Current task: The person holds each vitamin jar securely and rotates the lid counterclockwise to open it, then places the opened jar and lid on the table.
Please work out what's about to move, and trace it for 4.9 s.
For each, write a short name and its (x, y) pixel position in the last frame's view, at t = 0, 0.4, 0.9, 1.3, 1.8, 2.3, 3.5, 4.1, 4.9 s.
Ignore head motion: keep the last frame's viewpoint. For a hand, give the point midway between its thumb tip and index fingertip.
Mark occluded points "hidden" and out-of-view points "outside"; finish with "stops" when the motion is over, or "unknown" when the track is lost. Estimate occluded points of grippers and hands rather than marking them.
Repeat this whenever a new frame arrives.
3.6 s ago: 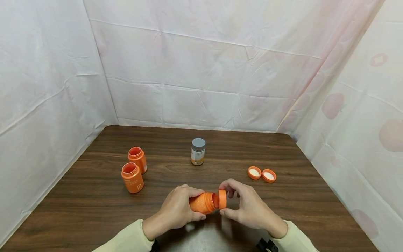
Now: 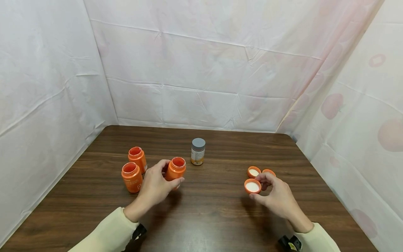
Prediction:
orange vitamin jar: (175, 171) (171, 167) (168, 165) (166, 163) (163, 161) (161, 159) (158, 161) stops
orange lid with white liner: (253, 187) (259, 184) (266, 184) (271, 186) (272, 189) stops
left hand: (176, 173) (172, 169) (169, 167) (167, 165) (164, 162) (162, 161) (156, 162) (158, 155) (175, 151)
right hand: (253, 191) (260, 187) (267, 187) (272, 188) (275, 192) (276, 192) (271, 190) (267, 191) (257, 187)

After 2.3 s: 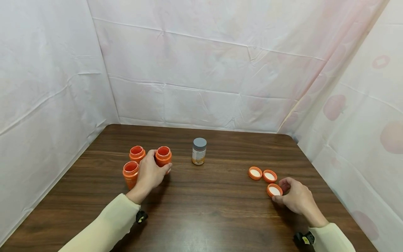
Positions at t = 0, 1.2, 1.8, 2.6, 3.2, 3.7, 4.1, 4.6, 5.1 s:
left hand: (163, 160) (157, 161) (159, 155) (176, 150) (188, 156) (192, 157) (194, 155) (194, 153) (195, 151)
right hand: (277, 193) (273, 191) (268, 192) (258, 187) (248, 191) (240, 197) (235, 202) (232, 203) (232, 204)

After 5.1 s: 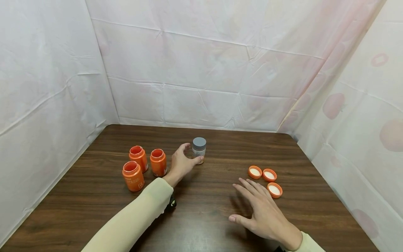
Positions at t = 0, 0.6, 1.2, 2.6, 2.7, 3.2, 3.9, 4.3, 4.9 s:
vitamin jar with gray lid: (199, 150) (199, 150) (199, 151) (199, 158) (199, 158) (198, 163) (197, 170) (198, 175) (198, 181)
left hand: (195, 151) (196, 150) (198, 150) (199, 156) (199, 157) (197, 162) (198, 170) (199, 175) (199, 181)
right hand: (231, 203) (231, 203) (231, 203) (231, 202) (231, 202) (231, 200) (229, 198) (228, 198) (226, 196)

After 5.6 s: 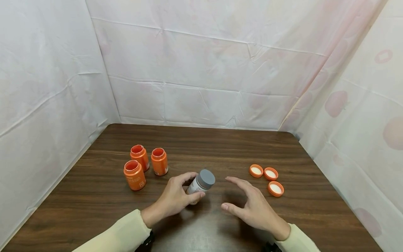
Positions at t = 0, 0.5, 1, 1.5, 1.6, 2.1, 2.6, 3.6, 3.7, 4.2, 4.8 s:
vitamin jar with gray lid: (200, 185) (204, 191) (205, 194) stops
left hand: (201, 187) (205, 194) (207, 199) (207, 203) stops
right hand: (223, 193) (219, 193) (217, 194) (214, 194) (213, 195) (211, 196) stops

